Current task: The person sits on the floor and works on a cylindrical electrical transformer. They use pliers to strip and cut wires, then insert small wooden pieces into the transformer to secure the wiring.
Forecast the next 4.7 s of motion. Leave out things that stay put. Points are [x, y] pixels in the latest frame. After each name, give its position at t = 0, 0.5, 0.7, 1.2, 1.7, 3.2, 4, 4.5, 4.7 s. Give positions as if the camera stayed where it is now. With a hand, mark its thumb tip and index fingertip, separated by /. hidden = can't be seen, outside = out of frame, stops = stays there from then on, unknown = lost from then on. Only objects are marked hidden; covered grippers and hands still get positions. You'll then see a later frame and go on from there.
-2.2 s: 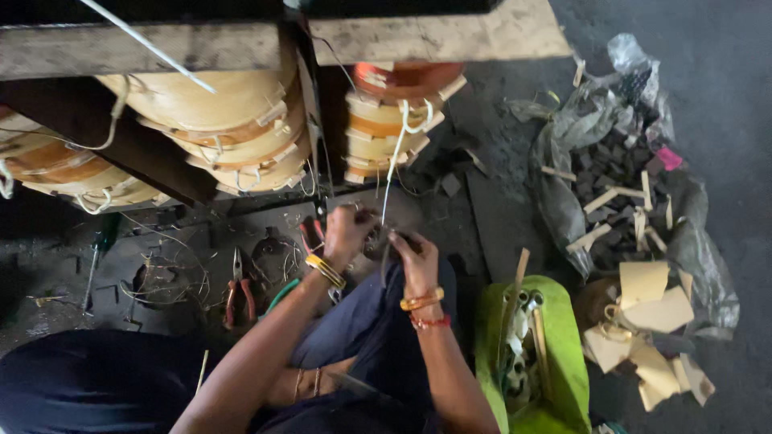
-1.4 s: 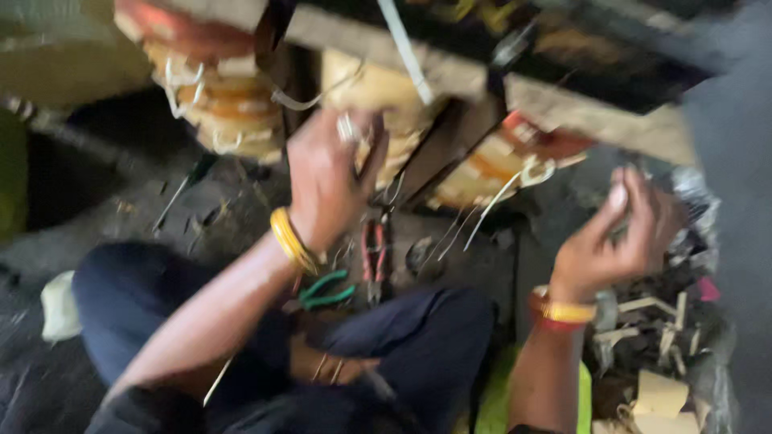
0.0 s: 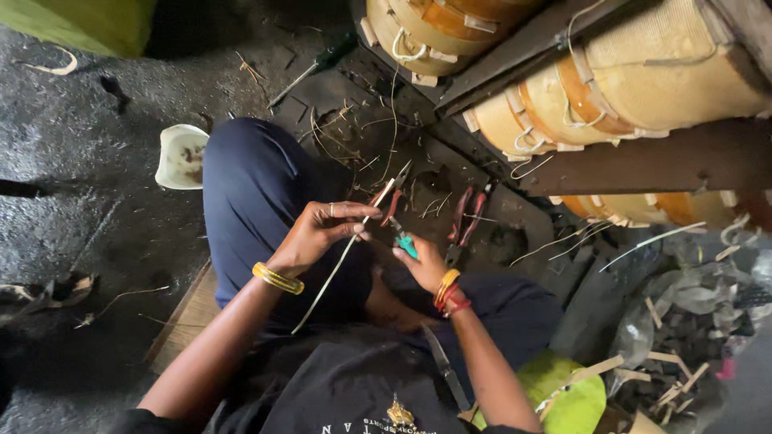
green-handled cutting pliers: [404, 242] [382, 245] [383, 248] [382, 253] [462, 271] stops
long white insulating sleeve: [343, 257] [343, 262] [342, 266] [326, 286] [384, 231] [376, 300] stops
short white sleeve piece: hidden hidden hidden [379, 219] [430, 243] [519, 259] [568, 234] [601, 224] [625, 233]
left hand: [363, 229]/[377, 213] [361, 239]/[377, 210] [363, 242]/[380, 217] [363, 257]/[381, 225] [431, 272]/[442, 262] [553, 253]/[547, 251] [558, 237]/[560, 230] [564, 237]/[558, 230] [571, 236]/[575, 228]
right hand: [393, 251]/[397, 244] [367, 256]/[360, 243] [369, 259]/[364, 245] [377, 266]/[381, 245] [436, 248]/[433, 234] [519, 263]/[528, 257] [566, 239]/[567, 238] [622, 227]/[615, 226] [631, 249]/[627, 245]

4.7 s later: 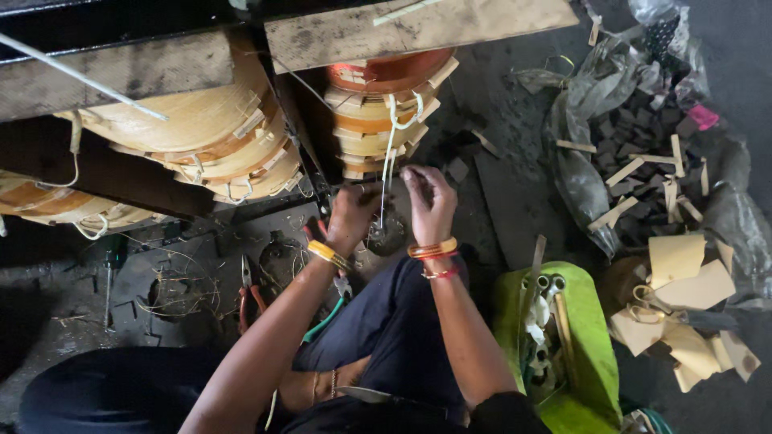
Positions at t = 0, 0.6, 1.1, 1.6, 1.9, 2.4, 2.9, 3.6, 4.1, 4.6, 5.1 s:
short white sleeve piece: [391, 166] [398, 152] [396, 131] [400, 133] [399, 134] [403, 132] [411, 128] [409, 126] [413, 126] [410, 125] [406, 127]
left hand: [382, 197]/[383, 186] [393, 168]/[388, 159] [391, 147]/[387, 141] [384, 198]/[384, 198] [399, 163]/[396, 154] [395, 156]/[395, 142] [391, 152]/[399, 142] [390, 165]/[402, 139] [389, 154]/[398, 140] stops
right hand: [407, 174]/[408, 170] [403, 178]/[406, 175] [403, 171]/[402, 163] [411, 155]/[407, 148] [408, 158]/[404, 150] [415, 153]/[405, 141] [415, 151]/[411, 152] [412, 151]/[411, 146] [418, 146]/[411, 160] [414, 147]/[415, 149] [409, 159]/[411, 148]

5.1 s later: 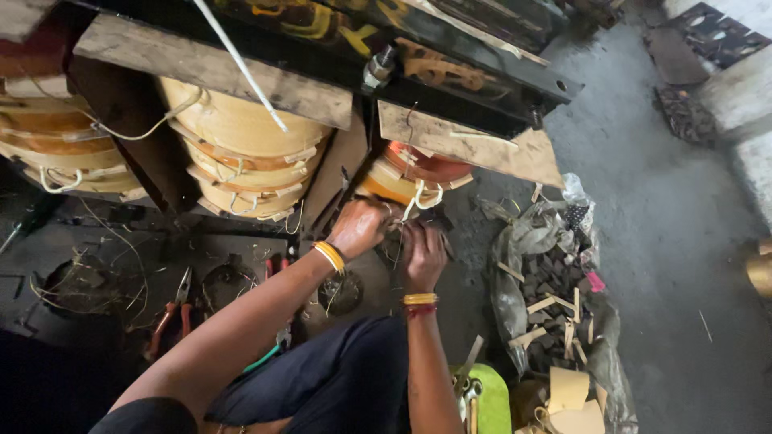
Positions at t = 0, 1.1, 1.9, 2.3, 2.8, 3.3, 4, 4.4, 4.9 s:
green-handled cutting pliers: [268, 353] [268, 353] [268, 353] [268, 353] [268, 353] [268, 353] [223, 375] [344, 291] [385, 251]
right hand: [406, 233]/[410, 225] [407, 225]/[402, 238] [408, 227]/[403, 234] [405, 230]/[410, 222] [411, 232]/[420, 226] [415, 222]/[412, 236] [217, 340]/[216, 328] [335, 304]/[341, 311] [372, 256]/[370, 250]

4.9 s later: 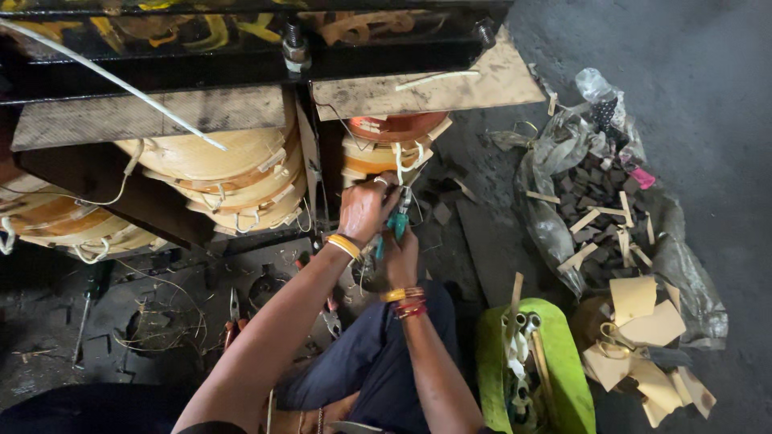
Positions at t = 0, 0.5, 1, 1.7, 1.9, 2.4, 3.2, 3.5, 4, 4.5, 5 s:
green-handled cutting pliers: [397, 221] [402, 221] [411, 252] [417, 243] [395, 323] [387, 382] stops
metal knife: [350, 428] [350, 428] [350, 428] [350, 428] [350, 428] [365, 432] hidden hidden hidden hidden hidden
thin coil lead wire: hidden hidden hidden hidden [370, 223] [386, 217] [379, 215] [379, 217] [379, 240] [371, 240] [369, 243]
left hand: [398, 192]/[393, 183] [398, 194]/[393, 184] [407, 190]/[388, 190] [387, 205]/[380, 191] [360, 230]/[355, 216] [386, 228]/[381, 206] [377, 231]/[380, 220] [378, 231]/[381, 228] [377, 282]/[382, 284] [365, 285]/[370, 289] [365, 291]/[370, 300]
right hand: [386, 229]/[382, 224] [389, 222]/[386, 232] [412, 233]/[406, 238] [403, 245]/[403, 246] [388, 334]/[404, 317] outside/[386, 426] [391, 208]/[393, 207] [394, 218]/[391, 217] [395, 244]/[391, 243] [384, 269]/[375, 263] [389, 269]/[382, 263]

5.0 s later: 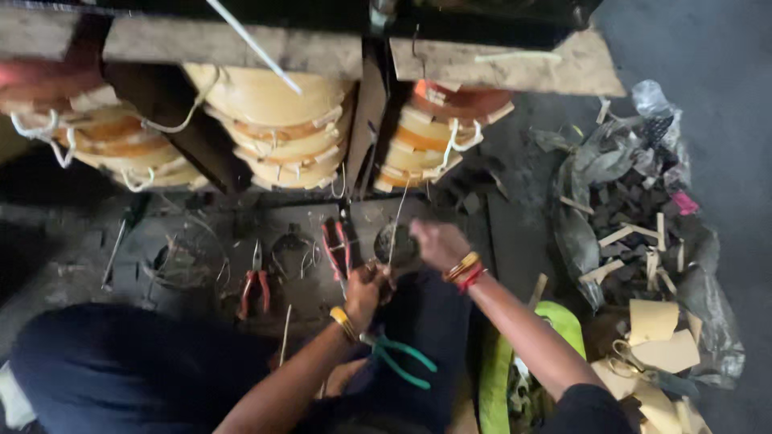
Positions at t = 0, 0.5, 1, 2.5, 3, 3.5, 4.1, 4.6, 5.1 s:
green-handled cutting pliers: [393, 353] [393, 353] [393, 353] [393, 353] [393, 353] [393, 353] [383, 335] [409, 256] [421, 294]
metal knife: hidden [480, 276] [511, 249] [430, 252] [433, 229] [399, 298] [352, 390] stops
thin coil lead wire: [398, 219] [407, 202] [407, 202] [404, 218] [403, 223] [404, 204] [399, 208] stops
thin coil lead wire: hidden hidden [430, 197] [423, 217] [420, 222] [426, 215] [408, 207] [409, 205] [432, 207]
left hand: [387, 265]/[391, 274] [397, 219]/[390, 204] [434, 220]/[443, 208] [424, 253]/[431, 264] [419, 267]/[430, 277] [398, 227]/[423, 234] [389, 244]/[388, 248] [392, 257]/[384, 255] [377, 278]/[371, 280]
right hand: [413, 247]/[408, 241] [488, 276]/[487, 279] [512, 260]/[509, 262] [439, 247]/[435, 244] [444, 241]/[438, 237] [399, 401]/[400, 394] [394, 351]/[397, 331] [411, 274]/[402, 271] [411, 304]/[408, 306]

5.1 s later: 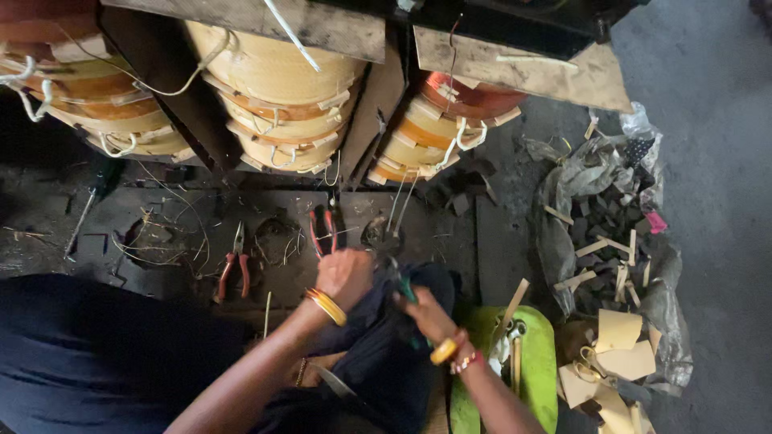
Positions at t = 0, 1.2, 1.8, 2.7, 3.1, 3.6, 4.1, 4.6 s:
green-handled cutting pliers: [404, 289] [397, 317] [302, 304] [284, 285] [284, 285] hidden hidden hidden
long white insulating sleeve: [267, 315] [257, 293] [53, 354] [178, 362] hidden hidden hidden hidden
short white sleeve piece: hidden hidden hidden [278, 277] [419, 200] [396, 260] [388, 271] [382, 269]
thin coil lead wire: [396, 201] [396, 201] [396, 201] [396, 201] [396, 201] [408, 189] stops
left hand: [363, 270]/[357, 272] [277, 321]/[283, 310] [197, 321]/[222, 275] [251, 323]/[280, 302] [336, 211]/[348, 205] [409, 189]/[407, 186] [402, 194]/[402, 190] [402, 193]/[402, 189]
right hand: [396, 299]/[392, 300] [377, 315]/[367, 314] [243, 331]/[242, 321] [281, 265]/[273, 261] [422, 192]/[421, 186] [401, 244]/[403, 231] [391, 251]/[393, 238] [387, 248]/[389, 238]

